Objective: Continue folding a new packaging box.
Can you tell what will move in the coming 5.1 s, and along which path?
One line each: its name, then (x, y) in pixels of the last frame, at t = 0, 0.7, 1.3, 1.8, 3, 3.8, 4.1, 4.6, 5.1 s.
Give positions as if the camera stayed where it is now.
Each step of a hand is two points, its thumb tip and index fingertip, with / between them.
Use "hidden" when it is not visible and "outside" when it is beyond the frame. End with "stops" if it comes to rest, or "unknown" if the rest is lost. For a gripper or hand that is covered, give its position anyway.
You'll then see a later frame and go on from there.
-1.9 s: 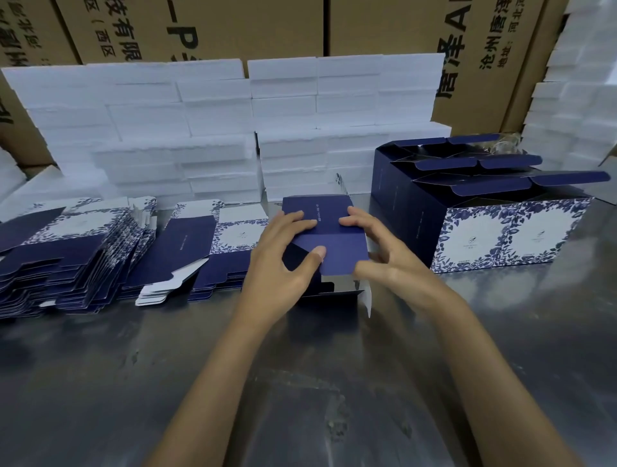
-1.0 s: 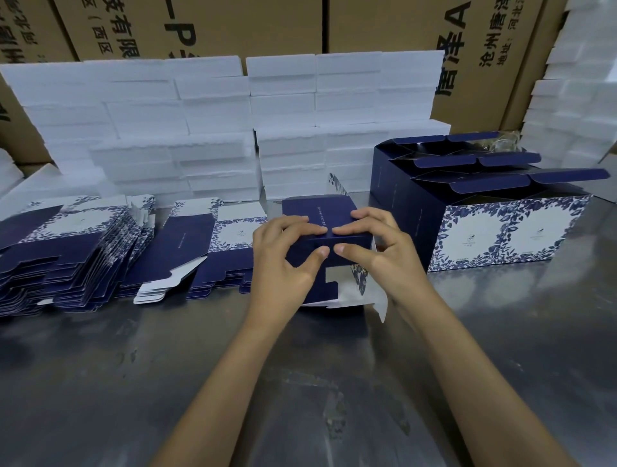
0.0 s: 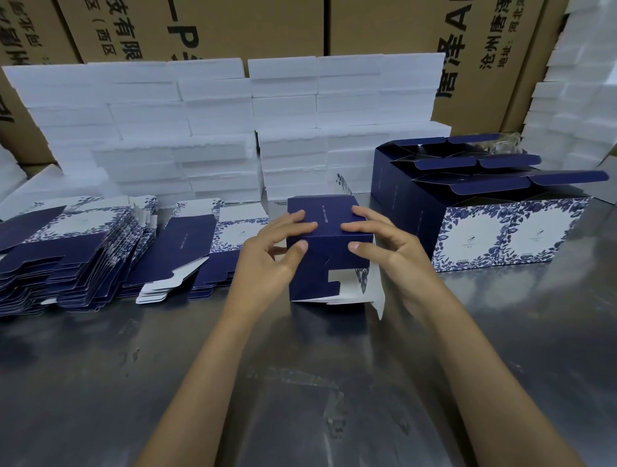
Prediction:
navy floral packaging box: (328, 246) (322, 239) (316, 237) (328, 240) (326, 241) (339, 256) stops
left hand: (306, 245)/(316, 223) (343, 291)/(325, 252) (319, 272)/(312, 244) (321, 265)/(298, 214) (285, 229)/(278, 224) (294, 214)/(298, 214) (305, 231)/(293, 247) (299, 223)/(294, 239) (304, 203)/(296, 223)
right hand: (348, 247)/(342, 228) (370, 260)/(353, 222) (325, 280)/(336, 225) (328, 259)/(347, 229) (360, 217)/(350, 232) (374, 204)/(362, 194) (344, 239)/(356, 199) (350, 239)/(359, 202) (355, 237)/(362, 203)

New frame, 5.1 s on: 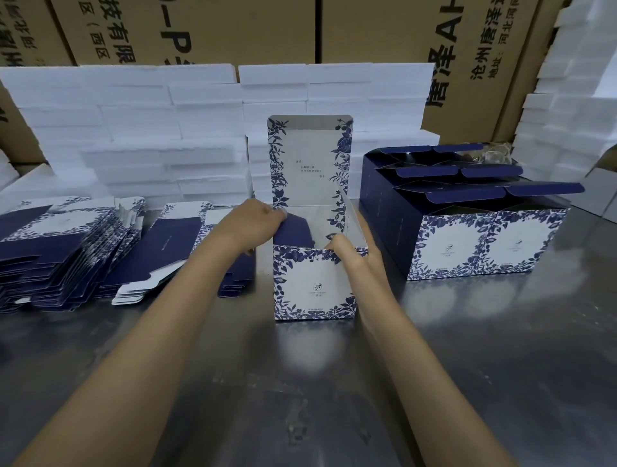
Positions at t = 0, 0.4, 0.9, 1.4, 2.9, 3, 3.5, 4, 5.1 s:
navy floral packaging box: (312, 262) (313, 264) (307, 269) (304, 281) (298, 291) (298, 292) (298, 299) (302, 299) (296, 305)
left hand: (282, 208)/(273, 228) (282, 209)/(270, 221) (279, 226)/(271, 220) (277, 230)/(268, 231) (263, 233)/(270, 224) (262, 232)/(273, 218) (282, 217)/(283, 228) (278, 218)/(266, 239) (291, 262)/(289, 261)
right hand: (328, 243)/(339, 210) (327, 241)/(335, 211) (330, 237)/(332, 214) (335, 245)/(376, 256) (323, 214)/(307, 215) (317, 215)/(293, 226) (296, 222)/(294, 230) (309, 220)/(307, 233) (308, 207)/(311, 217)

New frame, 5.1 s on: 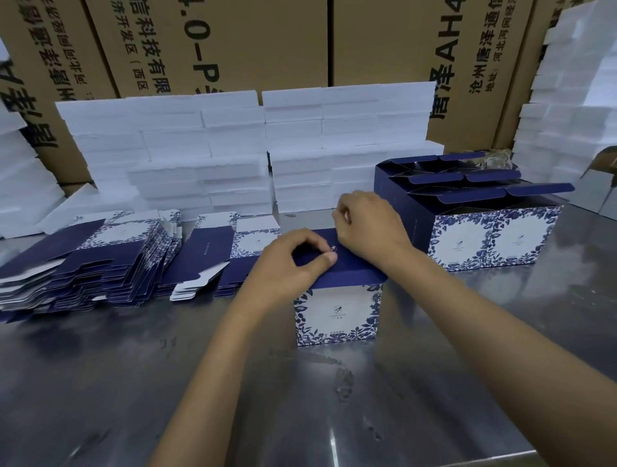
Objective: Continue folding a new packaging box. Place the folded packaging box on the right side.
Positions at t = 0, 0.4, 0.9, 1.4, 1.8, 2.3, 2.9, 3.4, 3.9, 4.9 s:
navy floral packaging box: (337, 289) (333, 287) (339, 283) (345, 271) (361, 232) (363, 196) (364, 187) stops
navy floral packaging box: (226, 250) (226, 250) (226, 250) (226, 250) (226, 250) (226, 250) (226, 250) (226, 250) (229, 251) (272, 221)
left hand: (331, 255)/(329, 254) (325, 273)/(327, 264) (325, 275)/(326, 264) (320, 266)/(323, 254) (344, 226)/(350, 216) (351, 194)/(357, 187) (350, 188)/(354, 172) (303, 233)/(308, 218) (253, 273)/(240, 246) (299, 239)/(301, 220)
right hand: (339, 211)/(341, 219) (337, 272)/(334, 270) (343, 272)/(338, 263) (374, 259)/(366, 255) (352, 256)/(360, 210) (358, 219)/(365, 179) (355, 212)/(363, 173) (290, 270)/(288, 266) (277, 278)/(277, 273) (324, 238)/(311, 239)

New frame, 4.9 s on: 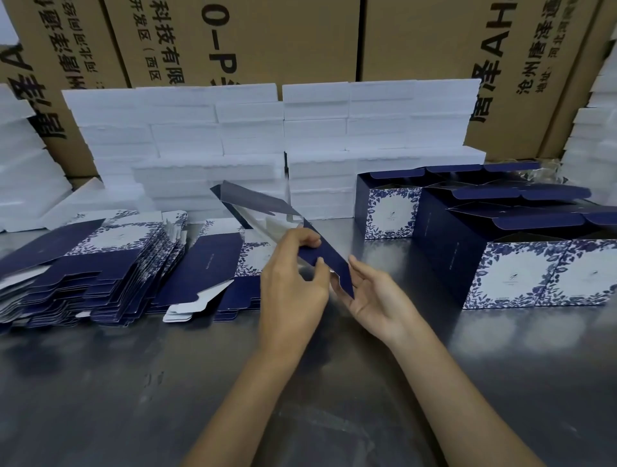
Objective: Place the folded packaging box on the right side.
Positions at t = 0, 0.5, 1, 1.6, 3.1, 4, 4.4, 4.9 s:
navy floral packaging box: (284, 234) (326, 212) (324, 230) (318, 216) (327, 282) (355, 258) (343, 258) (334, 265)
left hand: (316, 263)/(320, 241) (326, 263)/(334, 242) (256, 239)/(282, 241) (307, 239)/(290, 230) (269, 236)/(273, 244) (335, 295)/(326, 248) (331, 259)/(332, 230) (329, 273)/(326, 245)
right hand: (345, 260)/(330, 258) (381, 259)/(377, 236) (394, 273)/(382, 255) (361, 254)/(347, 226) (381, 249)/(367, 246) (406, 232)/(385, 240) (385, 244)/(356, 239) (343, 299)/(358, 277)

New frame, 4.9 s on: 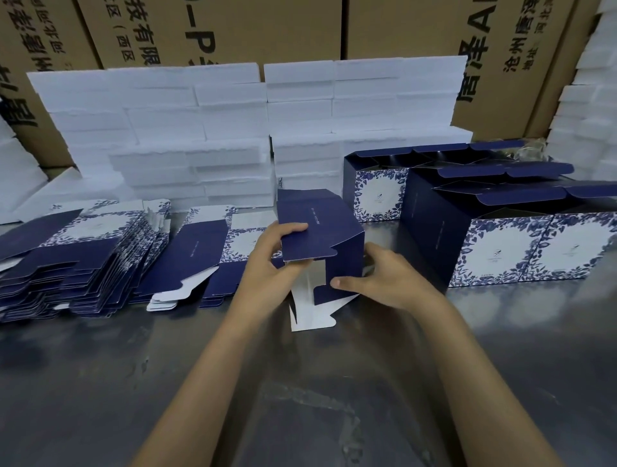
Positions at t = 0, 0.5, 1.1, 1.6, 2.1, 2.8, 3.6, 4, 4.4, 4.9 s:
navy floral packaging box: (321, 248) (321, 250) (328, 249) (329, 250) (330, 251) (336, 251) stops
left hand: (314, 254)/(310, 227) (306, 256)/(310, 228) (310, 259)/(317, 227) (310, 260)/(317, 230) (310, 260)/(318, 229) (333, 270)/(327, 224) (325, 249)/(328, 240) (323, 249)/(327, 237) (322, 252)/(323, 236) (321, 252)/(322, 240)
right hand: (330, 282)/(344, 259) (331, 289)/(353, 289) (348, 288)/(372, 294) (348, 278)/(379, 290) (354, 252)/(388, 273) (345, 257)/(349, 228) (337, 248)/(338, 236) (343, 249)/(341, 234) (353, 249)/(350, 236) (354, 249)/(351, 237)

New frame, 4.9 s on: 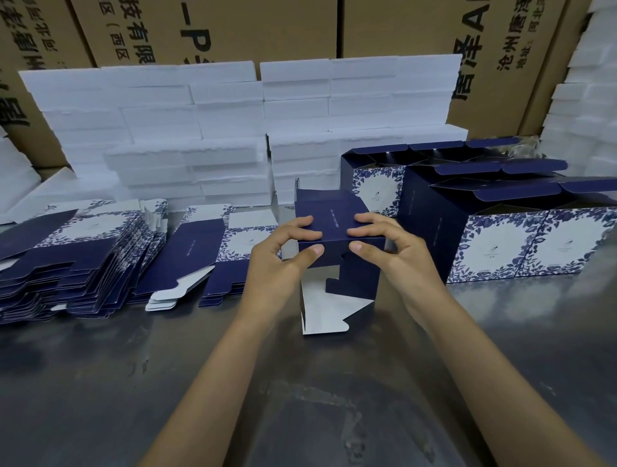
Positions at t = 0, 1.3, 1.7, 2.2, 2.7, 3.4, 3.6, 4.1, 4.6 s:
left hand: (320, 249)/(322, 238) (360, 307)/(361, 320) (290, 231)/(287, 229) (332, 253)/(331, 236) (331, 249)/(332, 243) (316, 250)/(327, 237) (313, 248)/(326, 235) (351, 315)/(334, 266) (337, 278)/(326, 229)
right hand: (353, 246)/(350, 234) (340, 261)/(351, 212) (348, 262)/(353, 213) (341, 260)/(337, 236) (342, 257)/(339, 242) (348, 255)/(344, 241) (353, 254)/(346, 240) (371, 256)/(354, 234) (356, 312)/(347, 243)

